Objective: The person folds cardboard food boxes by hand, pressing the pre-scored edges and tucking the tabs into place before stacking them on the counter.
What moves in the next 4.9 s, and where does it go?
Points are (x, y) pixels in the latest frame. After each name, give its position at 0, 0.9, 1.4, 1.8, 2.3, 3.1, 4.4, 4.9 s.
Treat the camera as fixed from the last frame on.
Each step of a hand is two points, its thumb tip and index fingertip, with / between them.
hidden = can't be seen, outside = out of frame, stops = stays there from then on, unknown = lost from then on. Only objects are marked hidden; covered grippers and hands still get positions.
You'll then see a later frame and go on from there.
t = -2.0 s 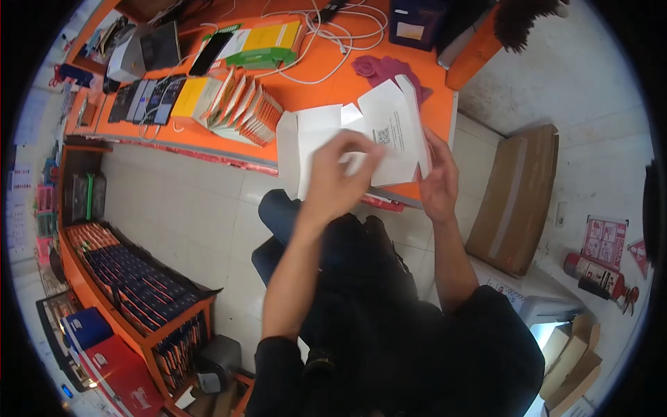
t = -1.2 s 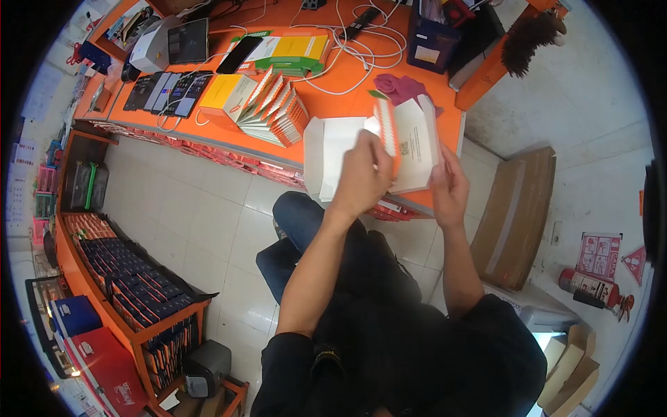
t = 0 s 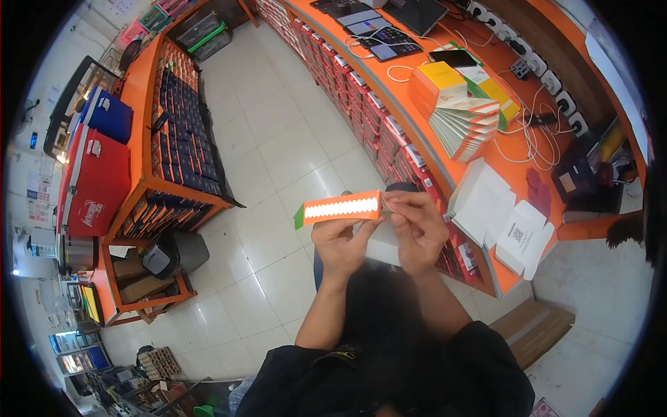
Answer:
orange, green and white cardboard food box: (349, 214) (357, 220) (351, 214) (390, 217) (393, 229) (377, 236) (391, 232) (394, 228)
left hand: (377, 217)/(371, 209) (372, 217)/(370, 204) (381, 222)/(374, 201) (376, 222)/(380, 210) (413, 290)/(407, 288) (409, 285)/(409, 284) (410, 278)/(410, 269) (409, 245)/(403, 243)
right hand: (392, 216)/(390, 203) (387, 222)/(387, 211) (387, 220)/(387, 213) (417, 215)/(426, 218) (421, 271)/(420, 272) (419, 276)/(419, 276) (414, 280)/(418, 282) (416, 266)/(421, 266)

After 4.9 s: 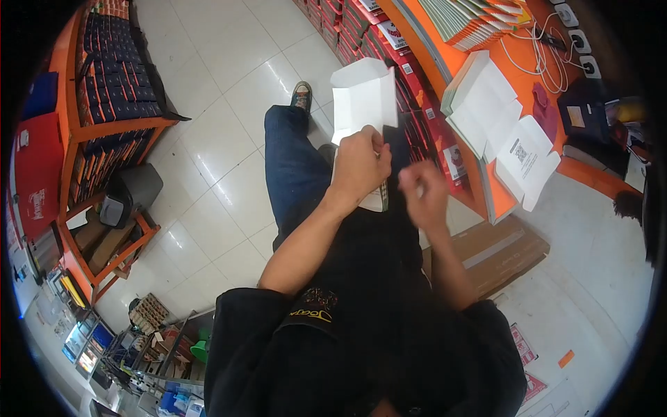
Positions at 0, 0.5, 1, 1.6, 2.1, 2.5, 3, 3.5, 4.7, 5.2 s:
orange, green and white cardboard food box: (365, 123) (356, 127) (357, 125) (359, 138) (362, 140) (364, 146) (356, 143) (357, 137) (363, 162) (366, 175)
left hand: (386, 147)/(377, 144) (380, 132)/(378, 128) (384, 138)/(383, 131) (379, 138)/(375, 126) (379, 140)/(375, 123) (336, 123)/(340, 120) (342, 124)/(338, 115) (361, 122)/(364, 110) (367, 133)/(371, 126) (370, 141)/(374, 133)
right hand: (397, 177)/(404, 176) (395, 119)/(394, 117) (394, 123)/(392, 119) (388, 134)/(388, 129) (385, 140)/(388, 135) (393, 140)/(397, 141) (372, 127)/(371, 114) (380, 117)/(382, 114) (380, 131)/(384, 128) (381, 138)/(384, 132)

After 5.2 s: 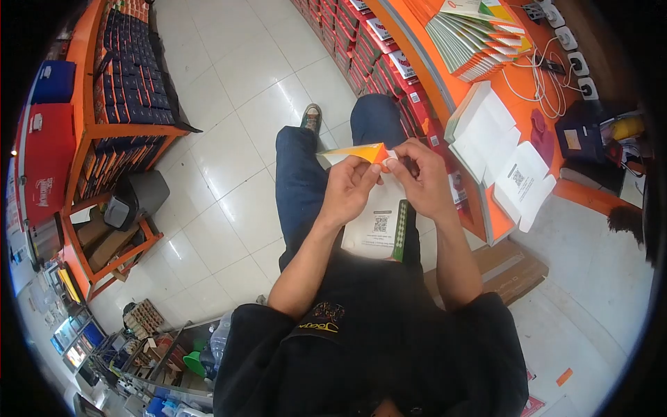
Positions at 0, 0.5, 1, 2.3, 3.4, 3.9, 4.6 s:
orange, green and white cardboard food box: (375, 196) (378, 197) (366, 189) (365, 177) (339, 183) (332, 185) (338, 178)
left hand: (380, 165)/(383, 158) (380, 169)/(381, 163) (384, 169)/(383, 156) (390, 215)/(385, 213) (388, 201)/(387, 194) (388, 199)/(385, 192) (373, 177)/(372, 168)
right hand: (390, 163)/(392, 158) (397, 165)/(401, 162) (396, 169)/(394, 163) (409, 198)/(406, 194) (396, 196)/(398, 195) (392, 197)/(393, 197) (392, 197)/(393, 192)

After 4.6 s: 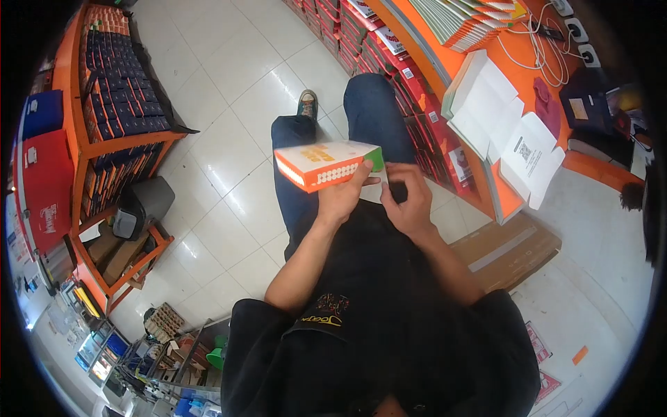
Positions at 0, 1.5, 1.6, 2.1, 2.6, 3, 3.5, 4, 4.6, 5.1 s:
orange, green and white cardboard food box: (331, 167) (328, 175) (334, 163) (351, 199) (377, 198) (381, 167) (379, 146) (420, 57) outside outside
left hand: (368, 162)/(367, 153) (346, 170)/(351, 153) (377, 183)/(379, 164) (341, 150)/(340, 139) (347, 135)/(365, 144) (360, 144)/(363, 138) (335, 136)/(348, 131) (376, 81)/(372, 60) outside outside
right hand: (390, 182)/(392, 177) (376, 167)/(382, 165) (385, 159)/(393, 159) (390, 186)/(402, 180) (402, 134)/(388, 152) (403, 119)/(410, 134) (396, 136)/(388, 144) (439, 93)/(443, 68) (566, 208)/(571, 193) (537, 185)/(558, 184)

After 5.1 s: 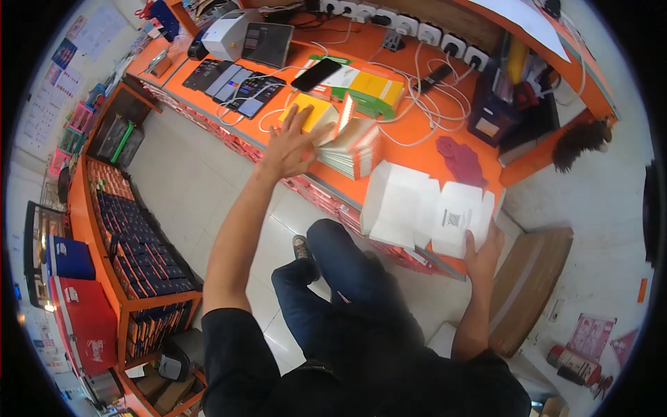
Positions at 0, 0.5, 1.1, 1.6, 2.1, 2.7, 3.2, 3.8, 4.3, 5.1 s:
orange, green and white cardboard food box: (336, 123) (337, 120) (361, 130) (352, 121) (332, 109) stops
orange, green and white cardboard food box: (429, 211) (429, 211) (427, 215) (428, 211) (304, 258) (268, 282) (271, 292) (275, 295) (276, 300) (279, 272)
left hand: (316, 152)/(329, 125) (347, 148)/(329, 115) (382, 145)/(363, 117) (379, 156)/(344, 123) (330, 333)/(312, 287) (274, 311)/(264, 307) (278, 296)/(273, 292) (283, 300)/(278, 292) (285, 300)/(279, 293) (323, 311)/(320, 310)
right hand: (471, 234)/(491, 217) (460, 241)/(488, 216) (467, 240)/(481, 227) (473, 237)/(475, 232) (323, 323)/(314, 307) (290, 308)/(279, 303) (282, 293)/(279, 288) (283, 297)/(283, 295) (289, 302)/(286, 297) (335, 290)/(334, 284)

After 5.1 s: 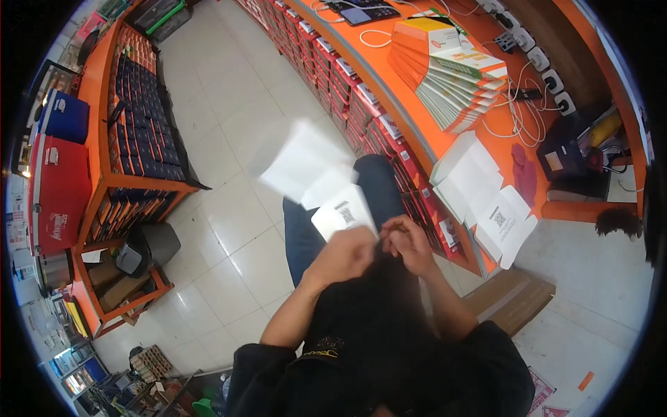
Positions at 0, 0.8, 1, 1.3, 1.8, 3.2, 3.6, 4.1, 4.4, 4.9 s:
orange, green and white cardboard food box: (325, 190) (343, 214) (345, 211) (349, 213) (361, 212) (365, 208) (365, 207) (361, 217) (364, 221) (365, 229)
left hand: (368, 253)/(367, 251) (384, 263)/(385, 263) (385, 262)/(387, 261) (385, 264)/(385, 259) (390, 269)/(389, 263) (393, 235)/(383, 224) (382, 221)/(378, 221) (381, 218)/(377, 210) (381, 219)/(380, 211) (376, 221)/(372, 211)
right hand: (390, 233)/(387, 227) (395, 256)/(395, 257) (393, 256)/(394, 256) (392, 258)/(395, 257) (395, 263)/(397, 264) (390, 262)/(397, 266) (400, 231)/(407, 233) (391, 207)/(393, 202) (393, 210)/(391, 208) (382, 218)/(381, 214)

